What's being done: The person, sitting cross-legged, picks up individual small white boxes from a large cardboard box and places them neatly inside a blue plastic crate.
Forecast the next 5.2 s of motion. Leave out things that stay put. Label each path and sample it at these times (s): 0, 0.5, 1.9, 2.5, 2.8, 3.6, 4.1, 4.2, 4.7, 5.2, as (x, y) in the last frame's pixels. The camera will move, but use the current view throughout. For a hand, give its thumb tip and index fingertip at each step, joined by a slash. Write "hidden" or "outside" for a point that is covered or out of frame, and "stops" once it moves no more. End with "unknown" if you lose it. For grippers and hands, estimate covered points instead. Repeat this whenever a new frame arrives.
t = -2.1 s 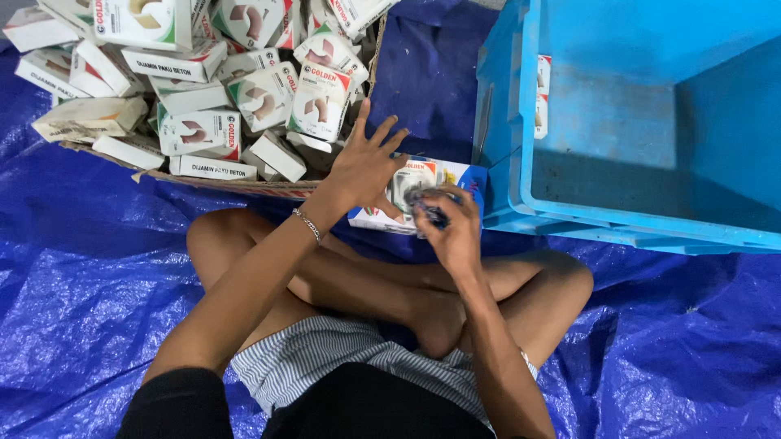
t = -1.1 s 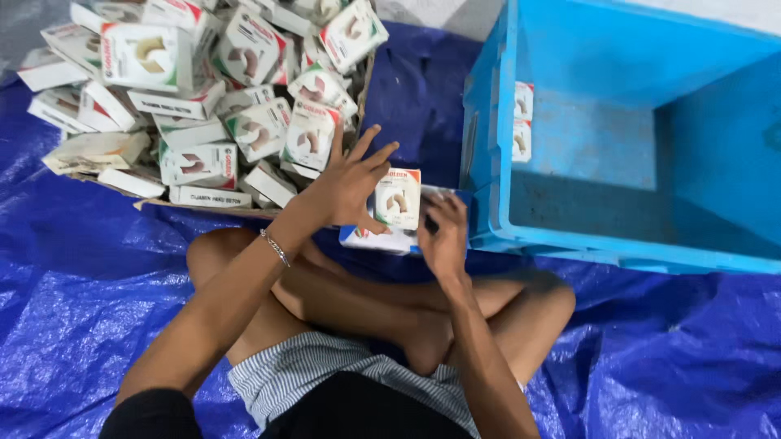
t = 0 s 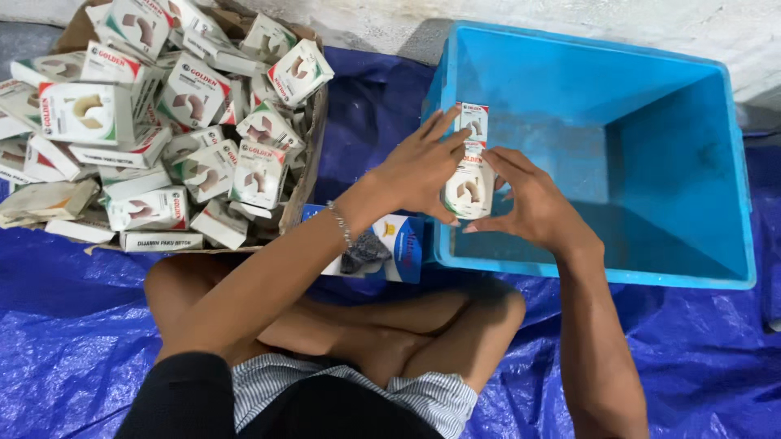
small white Golden box with tan clip picture: (469, 187) (494, 186) (472, 189) (483, 197) stops
small white Golden box with brown clip picture: (257, 174) (257, 174) (257, 174) (257, 174) (257, 174) (257, 174) (263, 184) (267, 183) (325, 211) (337, 231)
left hand: (454, 224)/(461, 150) (484, 215)/(472, 169) (489, 185)/(479, 180) (493, 206)/(485, 210) (493, 205)/(487, 204) (275, 213)/(289, 141) (254, 208)/(269, 133) (256, 213)/(275, 136) (323, 245)/(332, 172) (317, 257)/(330, 200)
right hand: (469, 231)/(481, 156) (498, 212)/(494, 158) (480, 210)/(478, 189) (489, 221)/(491, 213) (498, 213)/(493, 213) (288, 211)/(277, 148) (271, 220)/(270, 141) (275, 221)/(269, 142) (335, 250)/(330, 173) (346, 271)/(359, 226)

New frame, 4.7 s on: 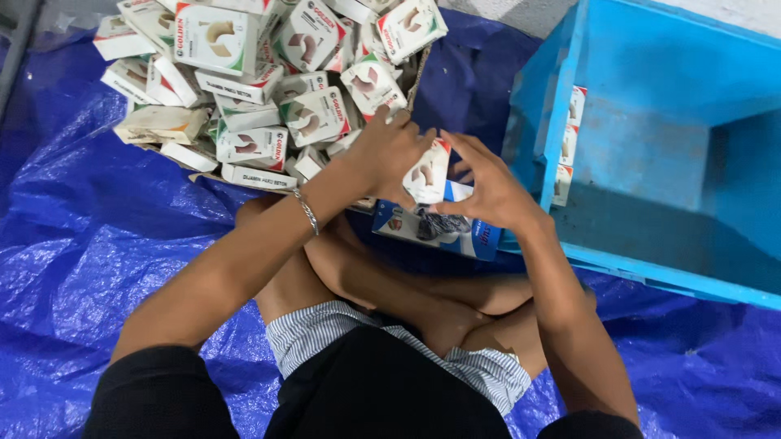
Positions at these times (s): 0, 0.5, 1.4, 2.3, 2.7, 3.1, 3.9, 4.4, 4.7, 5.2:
small white Golden box with brown clip picture: (427, 172) (421, 195) (423, 208) (420, 208) (426, 203) (426, 203) (422, 207) (424, 202) (420, 206) (427, 205)
crumpled dark grey-blue cloth: (442, 223) (443, 213) (439, 191) (431, 199) (442, 211) (427, 206) (433, 192) (440, 206) (424, 202) (438, 201)
left hand: (412, 207)/(432, 134) (395, 218)/(417, 163) (408, 222)/(419, 170) (408, 225)/(420, 173) stops
right hand: (435, 212)/(443, 132) (425, 236)/(444, 193) (444, 201)/(440, 181) (425, 201)/(421, 189) (441, 217)/(435, 206) (418, 223)/(414, 204) (415, 199)/(434, 183) (437, 215)/(438, 200) (425, 205)/(426, 184) (450, 205)/(442, 189)

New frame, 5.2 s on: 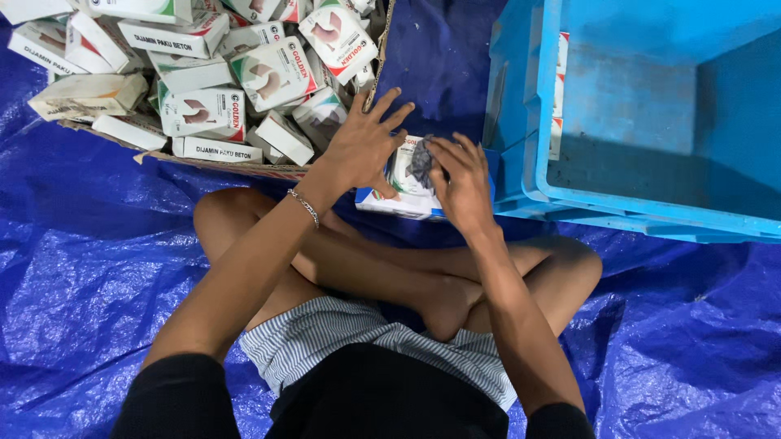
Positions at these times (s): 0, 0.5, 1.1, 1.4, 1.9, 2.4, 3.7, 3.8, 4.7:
crumpled dark grey-blue cloth: (423, 162) (422, 186) (421, 189) (430, 162) (431, 182) (414, 188) (412, 182) (422, 191) (432, 162)
right hand: (437, 162)/(426, 145) (410, 195)/(417, 168) (411, 204)/(408, 181) (424, 170)/(423, 149) (422, 193)/(425, 173) (405, 196)/(405, 175) (401, 194)/(407, 173) (413, 198)/(414, 179) (430, 172)/(434, 149)

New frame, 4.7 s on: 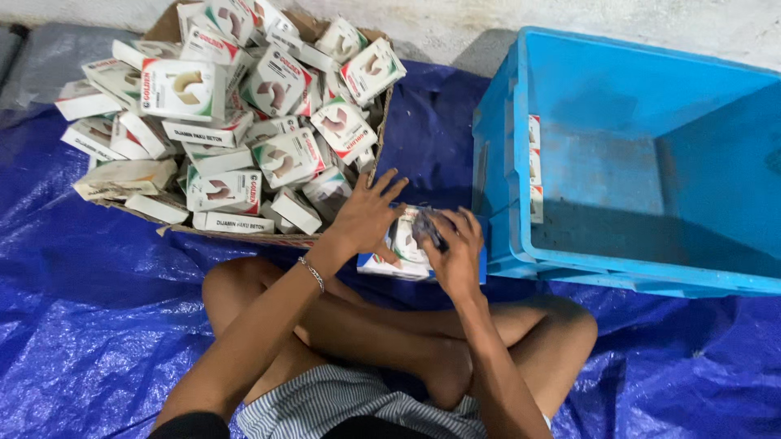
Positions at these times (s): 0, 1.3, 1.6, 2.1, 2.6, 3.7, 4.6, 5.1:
crumpled dark grey-blue cloth: (428, 228) (430, 224) (411, 242) (409, 237) (421, 221) (431, 234) (443, 216) (442, 253)
right hand: (427, 237)/(429, 217) (427, 226)/(430, 211) (403, 256)/(407, 236) (408, 246)/(409, 229) (421, 224)/(422, 207) (431, 240)/(433, 223) (445, 216)/(452, 202) (444, 250)/(446, 240)

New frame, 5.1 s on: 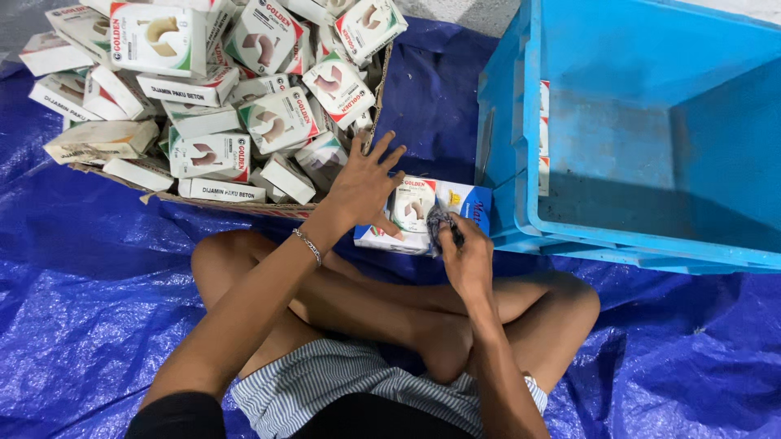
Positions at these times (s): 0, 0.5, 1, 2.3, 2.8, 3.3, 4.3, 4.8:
crumpled dark grey-blue cloth: (443, 226) (442, 202) (445, 190) (460, 205) (451, 224) (455, 196) (450, 187) (456, 215)
left hand: (398, 237)/(401, 177) (401, 237)/(401, 177) (400, 237)/(404, 176) (403, 200)/(394, 192) (397, 223)/(400, 178) (395, 227)/(404, 184) (399, 229)/(404, 186) (397, 232)/(406, 179)
right hand: (445, 222)/(447, 212) (446, 195)/(445, 190) (448, 189)/(449, 178) (457, 198)/(467, 199) (443, 217)/(457, 219) (447, 191)/(459, 189) (441, 184)/(455, 183) (450, 210)/(461, 207)

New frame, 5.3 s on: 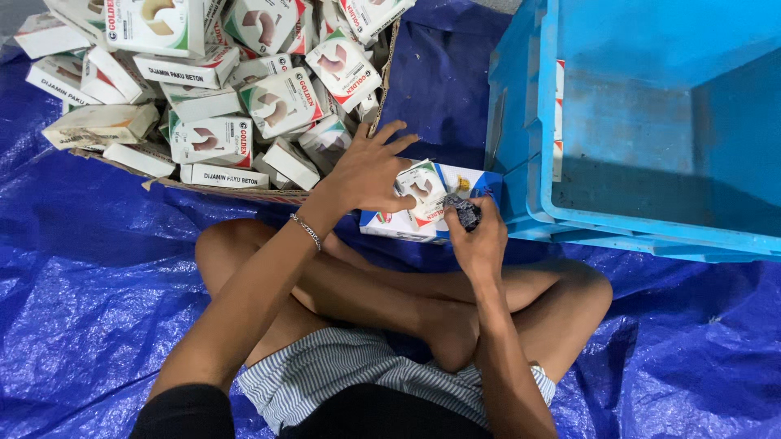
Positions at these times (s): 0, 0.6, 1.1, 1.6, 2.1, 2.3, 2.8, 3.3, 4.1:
crumpled dark grey-blue cloth: (463, 211) (446, 209) (447, 189) (447, 218) (450, 182) (450, 197) (445, 214) (446, 185) (436, 175)
left hand: (415, 204)/(408, 171) (406, 229)/(407, 170) stops
right hand: (452, 207)/(469, 205) (430, 209)/(444, 194) (438, 189)/(442, 174) (452, 225)/(437, 206) (451, 189)/(446, 162) (446, 203)/(441, 184) (447, 216)/(437, 203) (447, 191)/(438, 175) (428, 180)/(432, 159)

